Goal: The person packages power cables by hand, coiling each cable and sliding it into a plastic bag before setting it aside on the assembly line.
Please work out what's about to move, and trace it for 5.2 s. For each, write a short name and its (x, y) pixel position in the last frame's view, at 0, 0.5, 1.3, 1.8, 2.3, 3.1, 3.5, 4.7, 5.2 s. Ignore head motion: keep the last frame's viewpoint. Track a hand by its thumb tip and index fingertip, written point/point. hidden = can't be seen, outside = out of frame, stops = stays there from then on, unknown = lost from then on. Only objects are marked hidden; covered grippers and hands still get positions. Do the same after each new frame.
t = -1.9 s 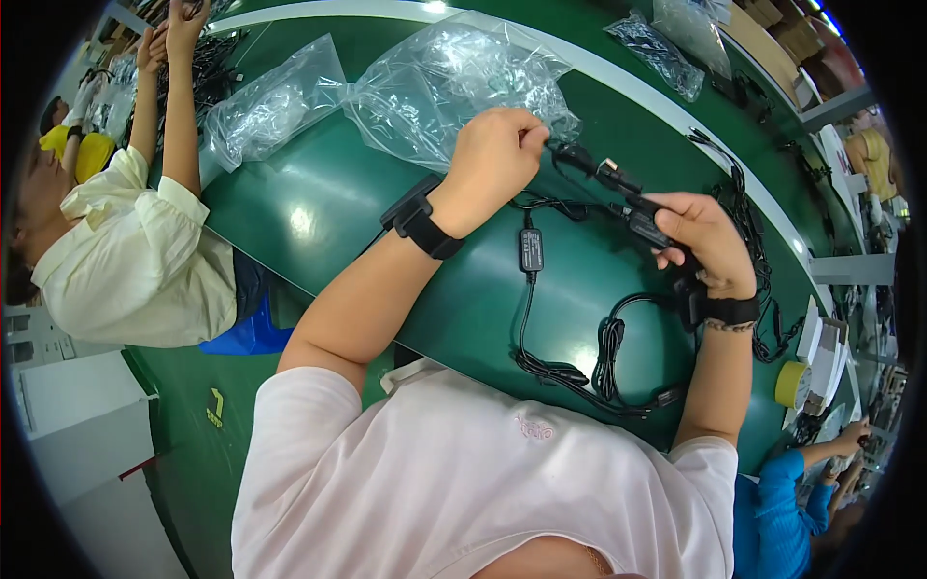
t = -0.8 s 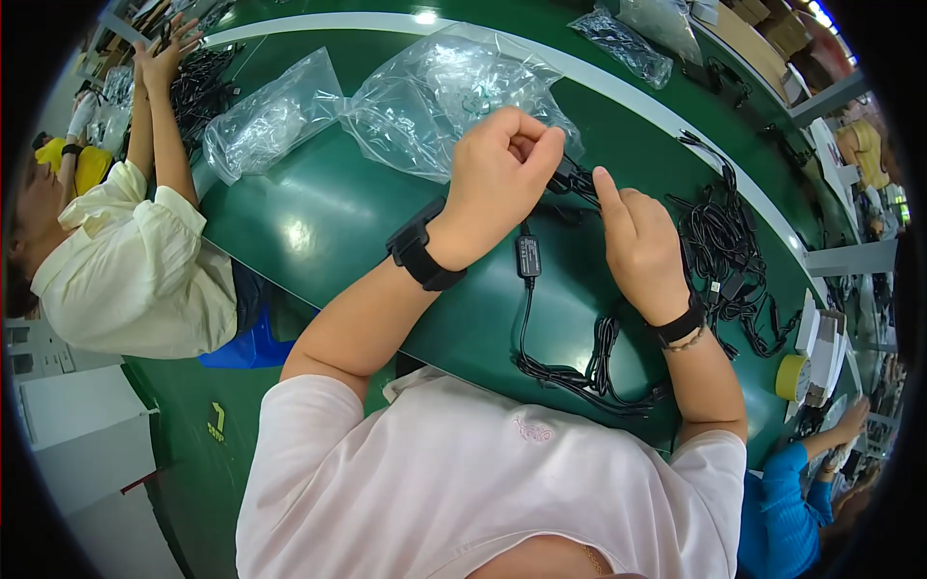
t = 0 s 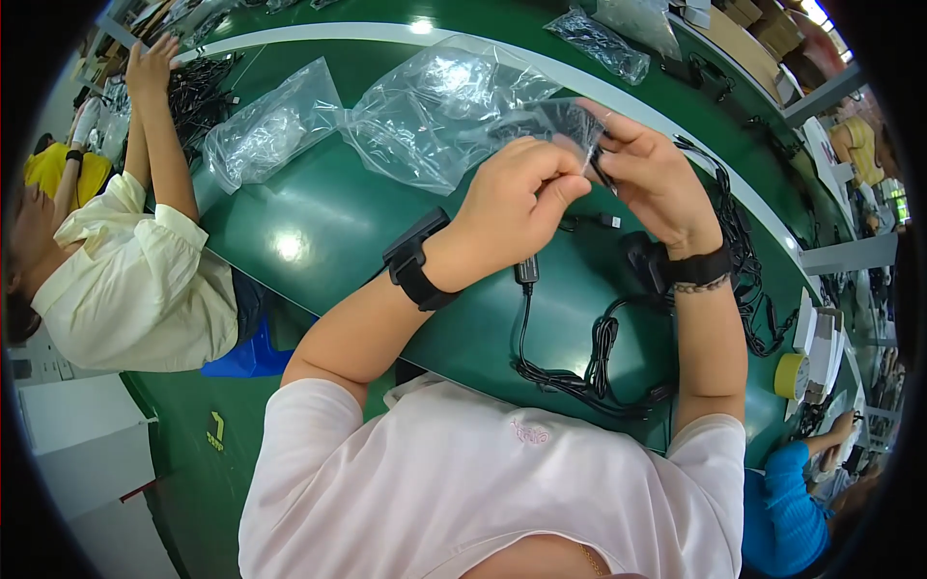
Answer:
black power cable: (565, 133) (342, 84) outside (475, 14) stops
small clear plastic bag: (547, 127) (337, 99) outside (481, 15) stops
black power cable: (707, 75) (707, 75) (707, 75) (663, 61) (727, 25) (713, 39) (708, 135) (538, 115) (535, 120)
left hand: (583, 187)/(574, 182) (554, 31)/(556, 46) (417, 95)/(410, 89) (442, 130)/(432, 117) (412, 101)/(405, 98) (596, 201)/(580, 186) (611, 148)/(606, 100) (583, 144)/(560, 91) (557, 137)/(552, 109)
right hand: (613, 143)/(581, 103) (560, 90)/(556, 58) (516, 43)/(518, 37) (655, 46)/(661, 32) outside unknown

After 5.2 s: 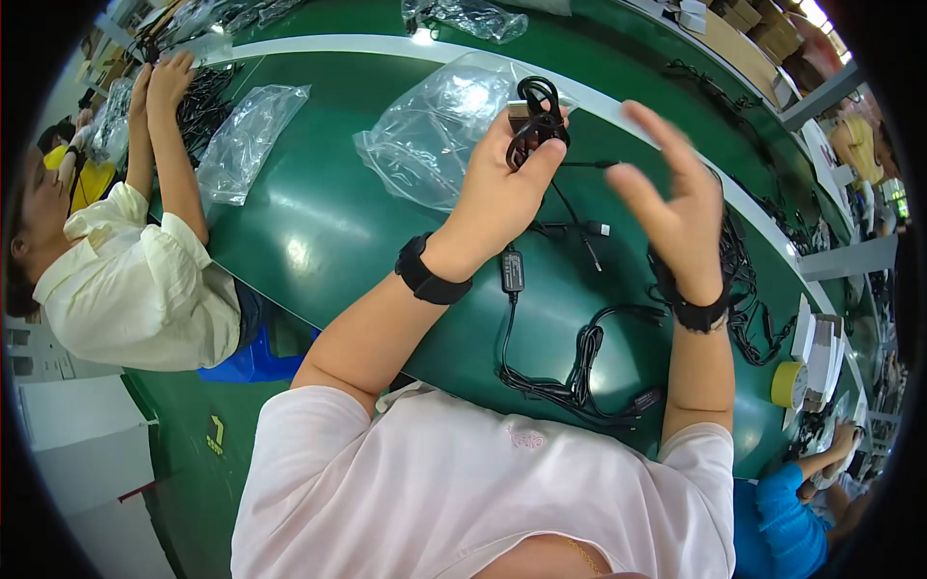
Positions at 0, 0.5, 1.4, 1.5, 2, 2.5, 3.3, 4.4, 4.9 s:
black power cable: (539, 127) (597, 129) (542, 136) (561, 140) (477, 148) (452, 162) (609, 118) (577, 106) (698, 25)
small clear plastic bag: hidden hidden hidden hidden hidden hidden hidden (315, 140) (514, 129)
large clear plastic bag of bags: (442, 130) (442, 130) (442, 130) (442, 130) (442, 130) (442, 130) (473, 123) (480, 149) (480, 149)
left hand: (561, 141)/(557, 114) (569, 157)/(561, 133) (544, 131)/(562, 133) (565, 138)/(578, 130) (454, 81)/(503, 102) (470, 84)/(479, 108) (461, 186)/(472, 123) (234, 101)/(253, 85) (499, 30)/(513, 29)
right hand: (622, 165)/(637, 108) (578, 169)/(566, 176) (549, 203)/(554, 137) (567, 189)/(578, 123) (522, 225)/(507, 176) (511, 229)/(506, 169) (589, 103)/(569, 90) (559, 88)/(544, 84) (599, 76)/(565, 37)

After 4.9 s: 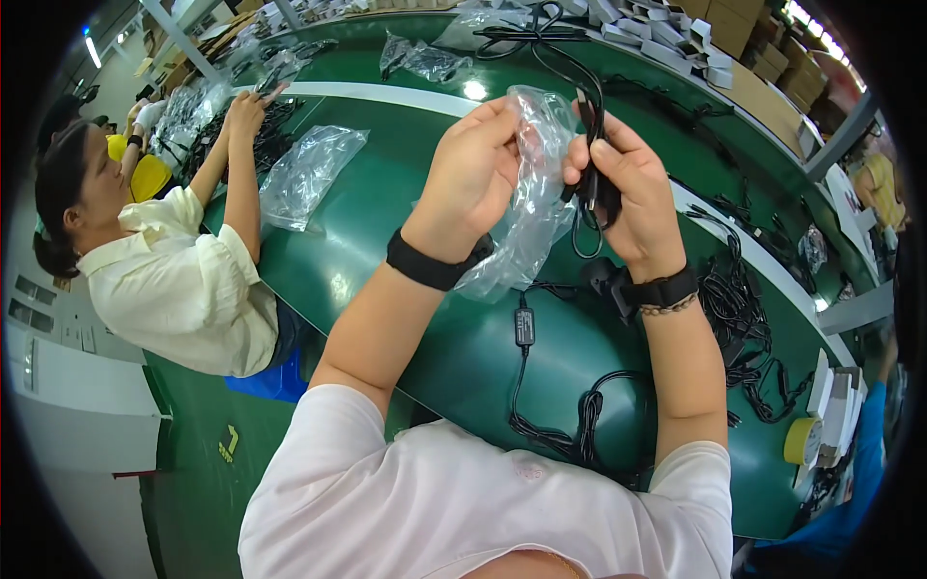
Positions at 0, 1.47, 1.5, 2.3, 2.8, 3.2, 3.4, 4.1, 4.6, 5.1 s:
black power cable: (579, 101) (573, 103) (576, 106) (582, 148) (571, 134) (570, 126) (595, 106) (558, 137) (551, 172) (583, 179)
small clear plastic bag: (529, 188) (471, 129) (470, 130) (497, 145) (488, 135) (488, 117) (497, 134) (443, 132) (445, 148) (488, 126)
left hand: (517, 101)/(530, 99) (482, 84)/(479, 89) (482, 81)/(480, 86) (519, 112)/(484, 84) (500, 129)/(499, 118) (476, 115)/(473, 99) (491, 132)/(489, 117) (504, 146)/(509, 120) (530, 148)/(547, 128) (567, 172)/(591, 160)
right hand: (599, 139)/(573, 105) (634, 154)/(622, 115) (635, 155)/(621, 116) (616, 163)/(604, 140) (605, 157)/(596, 132) (619, 145)/(608, 117) (637, 138)/(628, 109) (620, 157)/(599, 125) (579, 197)/(565, 166) (584, 193)/(569, 167)

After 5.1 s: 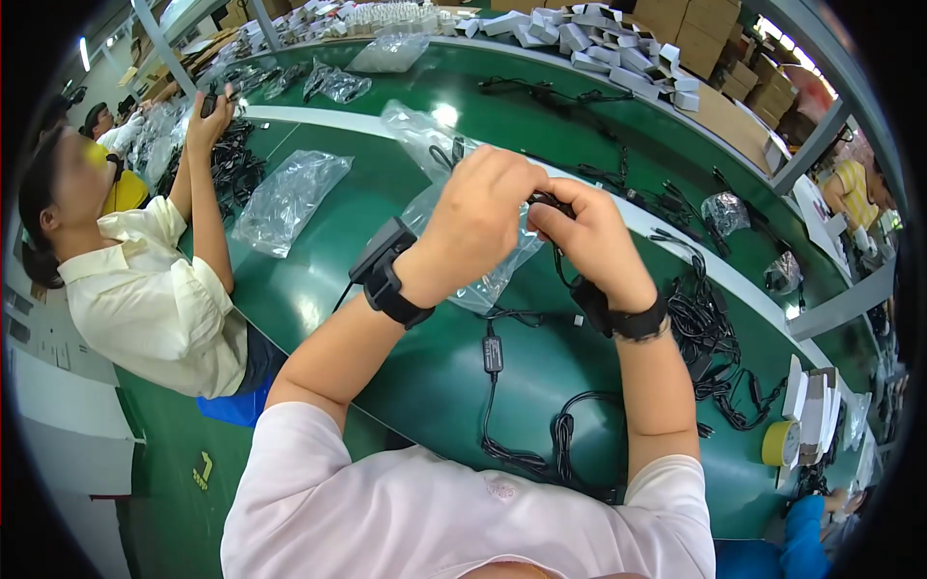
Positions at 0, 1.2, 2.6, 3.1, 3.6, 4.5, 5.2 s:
black power cable: (533, 200) (501, 217) (497, 181) (604, 80) (538, 95) stops
small clear plastic bag: (442, 152) (483, 197) (491, 172) (604, 80) (538, 92) stops
left hand: (517, 193)/(538, 180) (487, 226)/(492, 228) (451, 134)/(465, 124) (408, 177)/(406, 161) (410, 171)/(409, 159) (404, 192)/(405, 182) (416, 188)/(410, 168)
right hand: (534, 213)/(520, 190) (518, 200)/(501, 182) (517, 137)/(501, 122) (633, 59)/(632, 55) (639, 99)/(631, 73) (613, 124)/(621, 110) (726, 28)/(727, 49)

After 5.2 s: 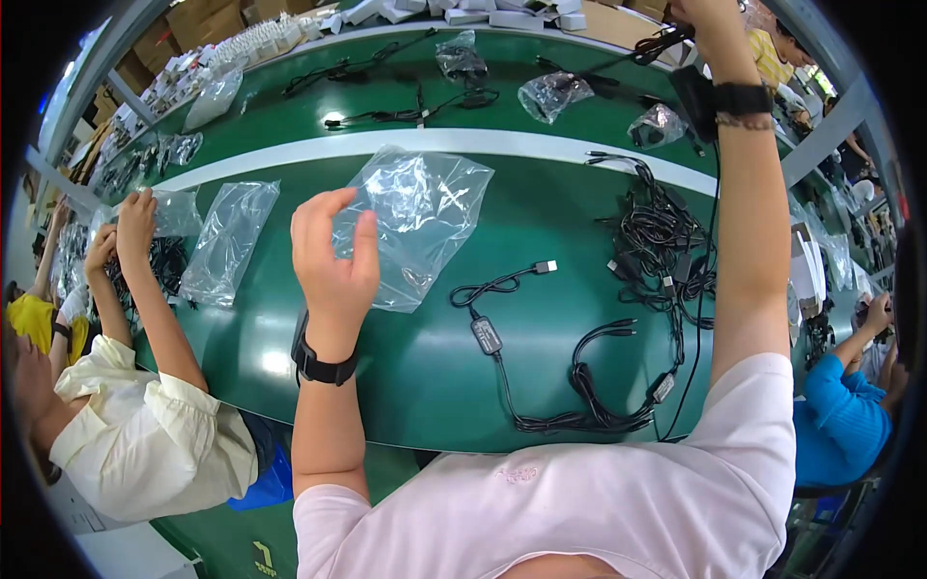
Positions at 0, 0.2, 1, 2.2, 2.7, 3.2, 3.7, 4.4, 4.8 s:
black power cable: (655, 46) (640, 14) (440, 197) (430, 227) (400, 236) (418, 221) (441, 252) (522, 99) (440, 154)
large clear plastic bag of bags: (413, 217) (413, 217) (413, 217) (413, 217) (413, 217) (413, 217) (413, 217) (413, 217) (446, 241)
left hand: (365, 213)/(351, 194) (441, 181)/(394, 123) (334, 182)/(366, 211) (296, 190)/(326, 203) (320, 185)/(353, 169) (469, 231)/(425, 176) (470, 274)/(444, 191) (342, 289)/(336, 273) (426, 282)/(427, 239)
right hand: outside (658, 13)/(653, 17) (494, 209)/(463, 189) (495, 225)/(476, 191) (460, 272)/(469, 259) (491, 231)/(447, 209) (493, 249)/(456, 224) (552, 115)/(538, 85) (484, 164)/(472, 160)

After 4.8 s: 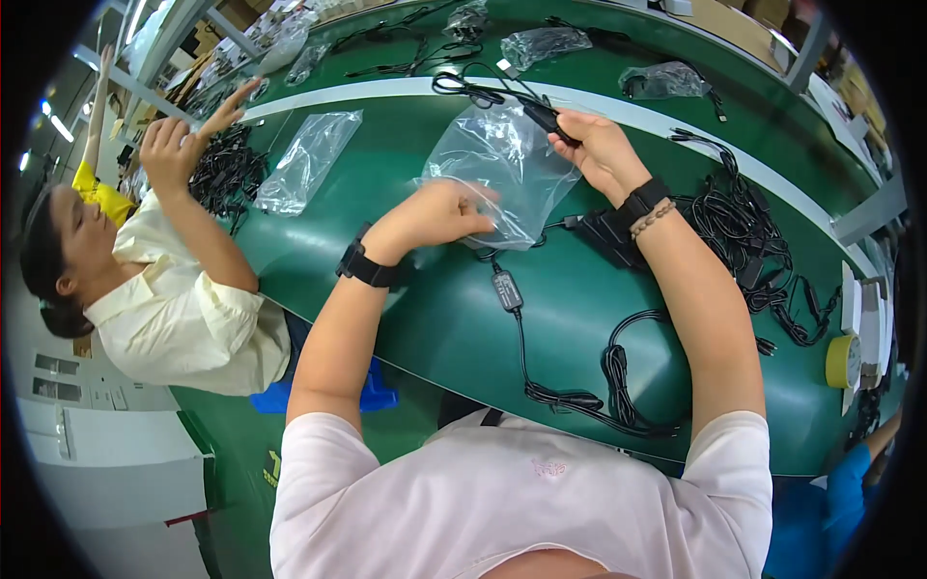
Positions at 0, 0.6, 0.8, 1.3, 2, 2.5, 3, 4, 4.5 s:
black power cable: (519, 101) (516, 114) (516, 106) (529, 88) (571, 42) (602, 46) (577, 53) (589, 57) (599, 51)
large clear plastic bag of bags: (500, 171) (512, 149) (510, 141) (489, 168) (517, 147) (536, 13) (526, 98) (527, 53) (531, 28)
small clear plastic bag: hidden hidden hidden (434, 239) (419, 89) (390, 6) (475, 73) (462, 57) (494, 80)
left hand: (484, 218)/(494, 179) (511, 135)/(503, 137) (513, 141)/(510, 138) (409, 265)/(407, 265) (452, 115)/(449, 121) outside/(445, 0) (465, 79)/(467, 89) (510, 55)/(504, 61) (481, 107)/(466, 111)
right hand: (561, 116)/(551, 113) (559, 130)/(550, 127) (560, 125)/(551, 123) (574, 113)/(563, 111) (614, 84)/(597, 75) (634, 90)/(617, 79) (616, 93)/(596, 82) (626, 94)/(606, 83) (634, 89)/(618, 80)

